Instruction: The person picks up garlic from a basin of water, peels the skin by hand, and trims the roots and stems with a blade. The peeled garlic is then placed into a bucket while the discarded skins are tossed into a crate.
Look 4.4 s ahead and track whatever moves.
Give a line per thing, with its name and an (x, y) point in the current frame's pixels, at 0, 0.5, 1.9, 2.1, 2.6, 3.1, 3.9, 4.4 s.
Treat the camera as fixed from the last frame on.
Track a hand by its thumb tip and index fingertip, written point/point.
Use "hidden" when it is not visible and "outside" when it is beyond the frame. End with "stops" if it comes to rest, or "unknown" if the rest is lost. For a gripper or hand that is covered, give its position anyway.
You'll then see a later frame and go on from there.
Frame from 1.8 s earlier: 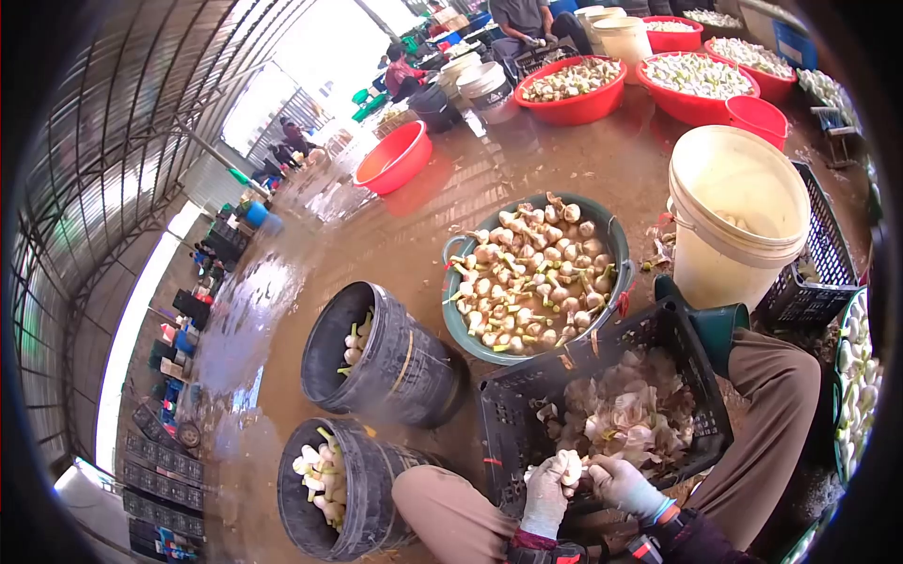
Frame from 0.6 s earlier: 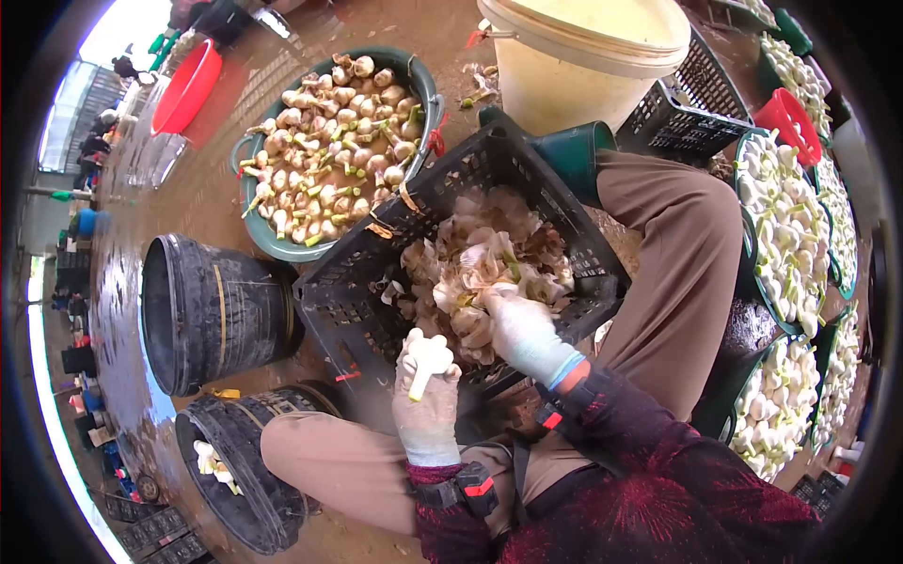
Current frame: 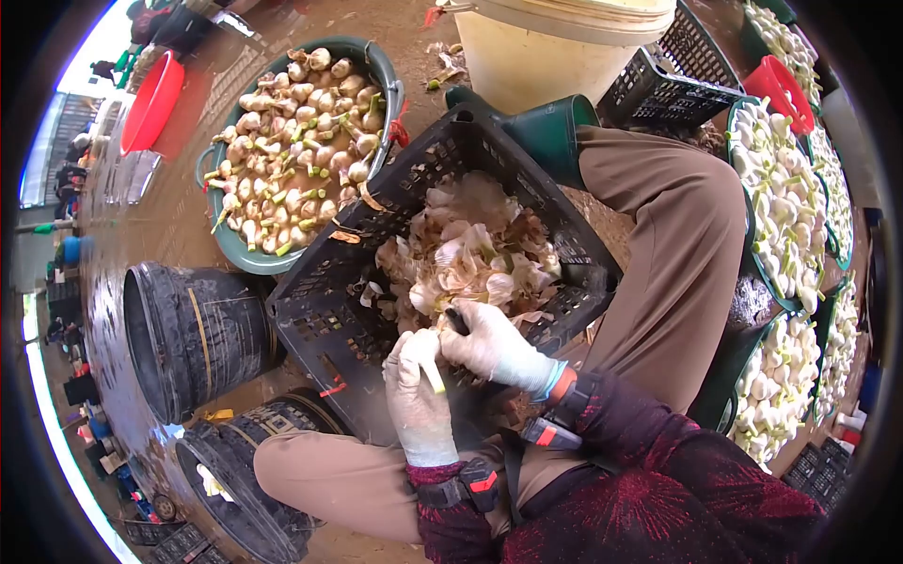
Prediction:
small dark blade: (456, 320) hidden (440, 333) (463, 323) (461, 286) (479, 295) (448, 330) (439, 329)
garlic bulb with stem: (425, 351) (410, 353) (411, 351) (412, 353) (415, 350) (370, 367) (399, 236) (360, 300)
left hand: (399, 362)/(402, 332) (405, 362)/(405, 345) (409, 362)/(419, 349) (407, 365)/(421, 357) (406, 364)/(425, 366) (364, 383)/(380, 381) (393, 265)/(397, 248) (364, 331)/(363, 311)
right hand: (438, 334)/(447, 328) (461, 303)/(468, 272) (429, 336)/(438, 326) (444, 330)/(454, 317) (447, 296)/(458, 291) (466, 305)/(467, 295) (444, 338)/(454, 333) (432, 336)/(439, 328)

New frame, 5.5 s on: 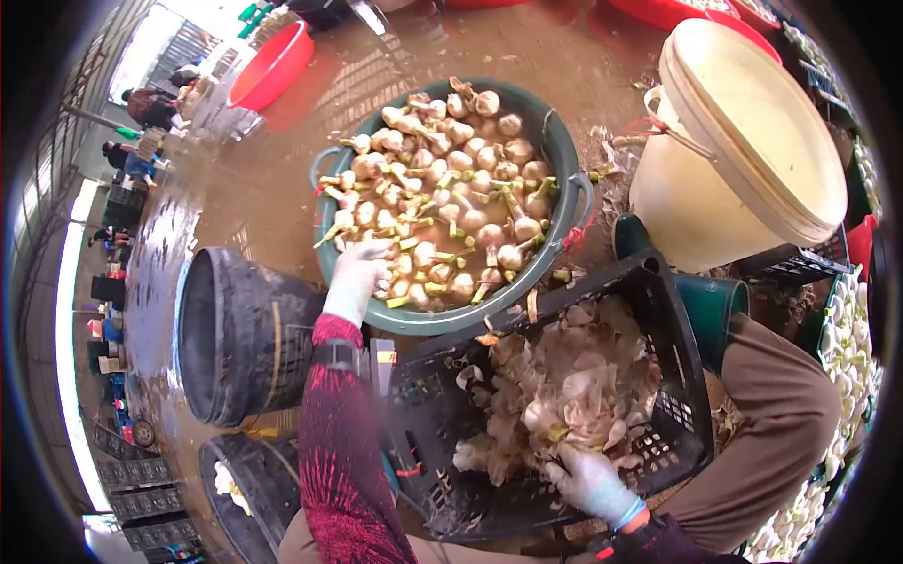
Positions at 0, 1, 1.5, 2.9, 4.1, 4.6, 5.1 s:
small dark blade: (560, 461) hidden hidden (569, 448) (574, 465) (581, 452) (560, 459)
garlic bulb with green stem: hidden (522, 478) (505, 483) (529, 476) (527, 471) (388, 449) hidden
left hand: (383, 267)/(386, 246) (517, 467)/(524, 457) (500, 476)/(489, 472) (518, 484)/(528, 465) (511, 475)/(513, 454) (393, 464)/(388, 439) (377, 250)/(378, 235)
right hand: (549, 471)/(562, 467) (576, 501)/(588, 453) (521, 514)/(524, 481) (554, 455)/(562, 437) (554, 476)/(550, 463) (554, 458)/(568, 445) (546, 461)/(560, 454)

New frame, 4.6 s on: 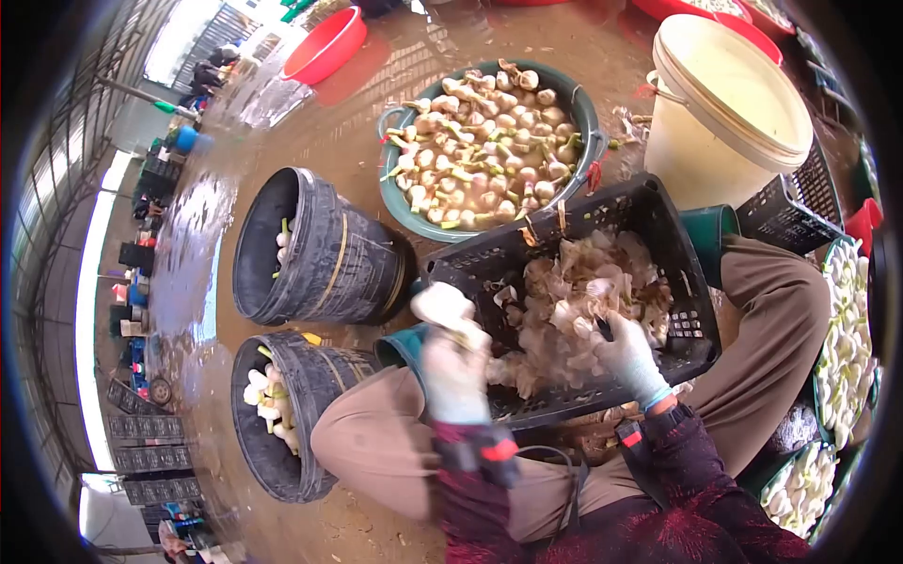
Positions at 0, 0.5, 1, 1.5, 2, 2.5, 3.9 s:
small dark blade: (604, 329) (586, 336) (587, 327) hidden hidden hidden (596, 341)
garlic bulb with green stem: hidden hidden hidden (540, 322) (557, 352) (549, 353) (568, 352)
left hand: (446, 317)/(443, 299) (441, 172)/(442, 163) (484, 184)/(470, 182) (512, 318)/(535, 306) (534, 345)/(557, 334) (529, 345)/(548, 349) (565, 348)/(567, 334)
right hand: (582, 329)/(593, 325) (575, 336)/(586, 333) (580, 330)/(591, 330) (578, 349)/(577, 315) (595, 349)/(583, 351) (577, 373)/(577, 357) (576, 347)/(575, 345)

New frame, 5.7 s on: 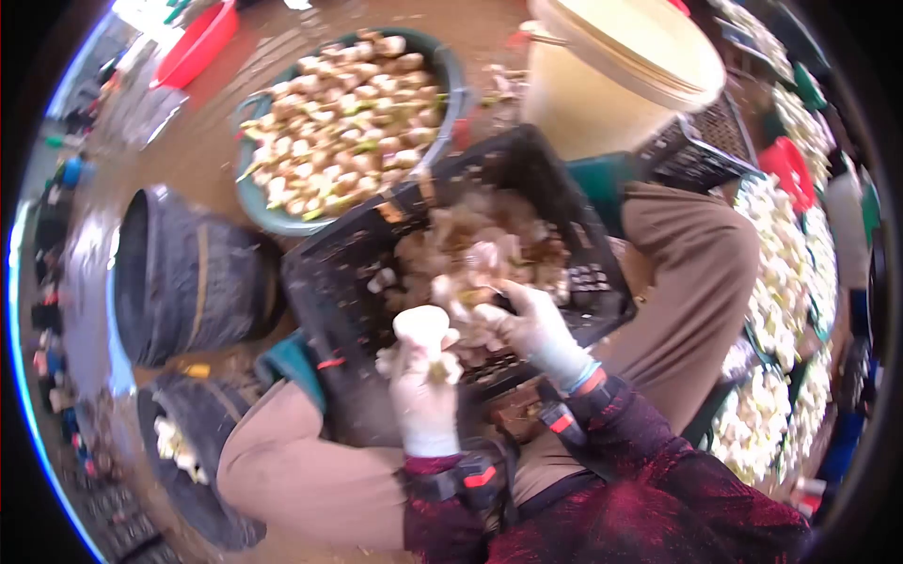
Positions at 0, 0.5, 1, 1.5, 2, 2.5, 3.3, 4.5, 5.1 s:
small dark blade: (502, 302) (489, 304) (482, 284) hidden hidden hidden hidden (491, 307) (487, 300)
garlic bulb with green stem: (422, 329) (156, 422) hidden hidden hidden hidden hidden hidden hidden
garlic bulb with long stem: hidden hidden (390, 45) (390, 45) (390, 45) (384, 85) (416, 235) (457, 333) (436, 327)
left hand: (416, 341)/(426, 318) (162, 421)/(163, 384) (348, 111)/(342, 98) (330, 79)/(314, 59) (353, 115)/(350, 112) (387, 81)/(386, 76) (379, 226)/(407, 215) (449, 334)/(447, 298) (433, 336)/(424, 312)
right hand: (492, 307)/(492, 289) (471, 311)/(477, 304) (465, 282)/(473, 271) (474, 242)/(478, 252) (482, 229)/(485, 242) (486, 223)/(494, 242) (495, 295)/(490, 254) (481, 323)/(475, 321) (471, 313)/(463, 309)

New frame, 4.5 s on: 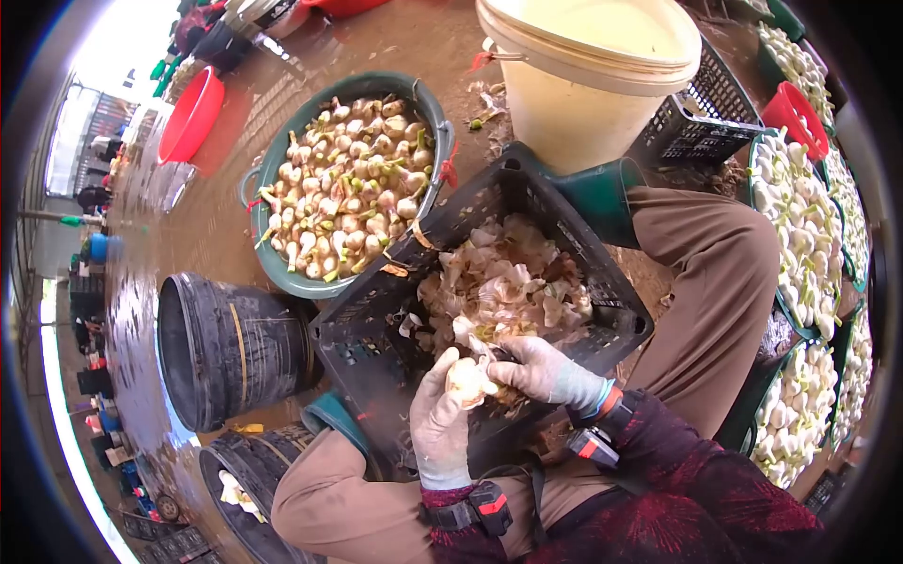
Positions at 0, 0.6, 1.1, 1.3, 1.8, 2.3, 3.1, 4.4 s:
small dark blade: (498, 352) (496, 344) hidden hidden hidden (473, 386) (485, 349) (476, 369)
garlic bulb with long stem: (467, 382) (452, 375) (417, 389) (406, 392) (437, 390) (443, 398) (448, 387) (450, 382)
left hand: (450, 394)/(452, 354) (447, 387)/(438, 363) (394, 395)/(409, 377) (393, 402)/(398, 387) (429, 390)/(416, 383) (431, 401)/(427, 385) (429, 396)/(432, 368) (447, 388)/(433, 371)
right hand: (488, 371)/(486, 366) (480, 360)/(475, 354) (511, 317)/(507, 310) (517, 345)/(520, 329) (476, 397)/(464, 374) (466, 402)/(470, 387) (468, 364)/(457, 368) (467, 378)/(476, 367)

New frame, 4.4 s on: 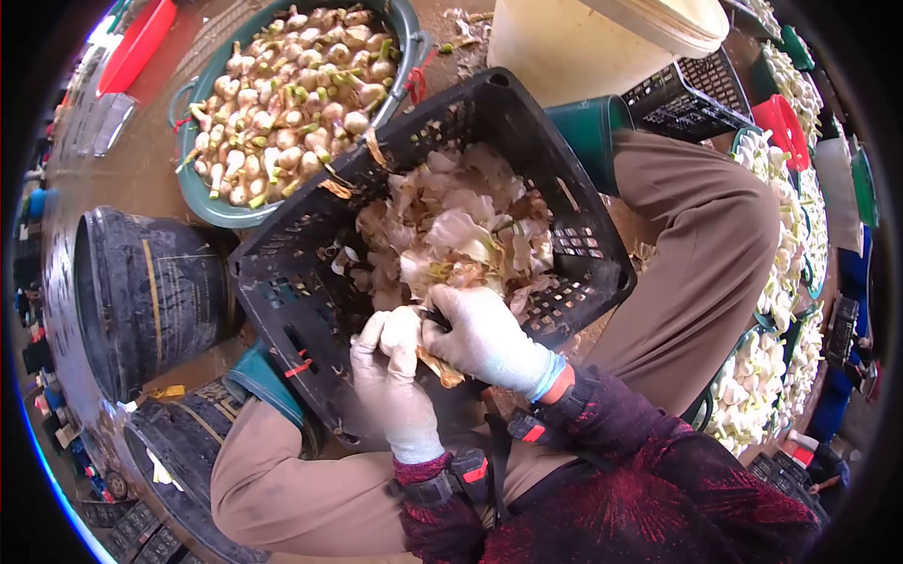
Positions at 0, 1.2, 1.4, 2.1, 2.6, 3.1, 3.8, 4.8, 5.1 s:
small dark blade: (436, 317) (455, 295) (499, 248) (481, 285) (422, 344) (471, 279) (461, 267) hidden hidden
garlic bulb with long stem: (402, 333) (417, 333) (391, 350) (329, 367) (366, 357) (297, 373) hidden hidden hidden
left hand: (402, 341)/(381, 318) (389, 359)/(405, 317) (356, 358)/(373, 319) (282, 393)/(308, 354) (304, 376)/(349, 329) (255, 385)/(279, 349) (296, 149)/(284, 148) (360, 315)/(384, 329) (374, 325)/(391, 339)
right hand: (425, 328)/(435, 314) (433, 298)/(424, 293) (450, 286)/(464, 247) (457, 299)/(463, 293) (403, 370)/(407, 348) (448, 295)/(452, 284) (443, 273)/(455, 278) (429, 345)/(409, 307) (428, 344)/(412, 325)

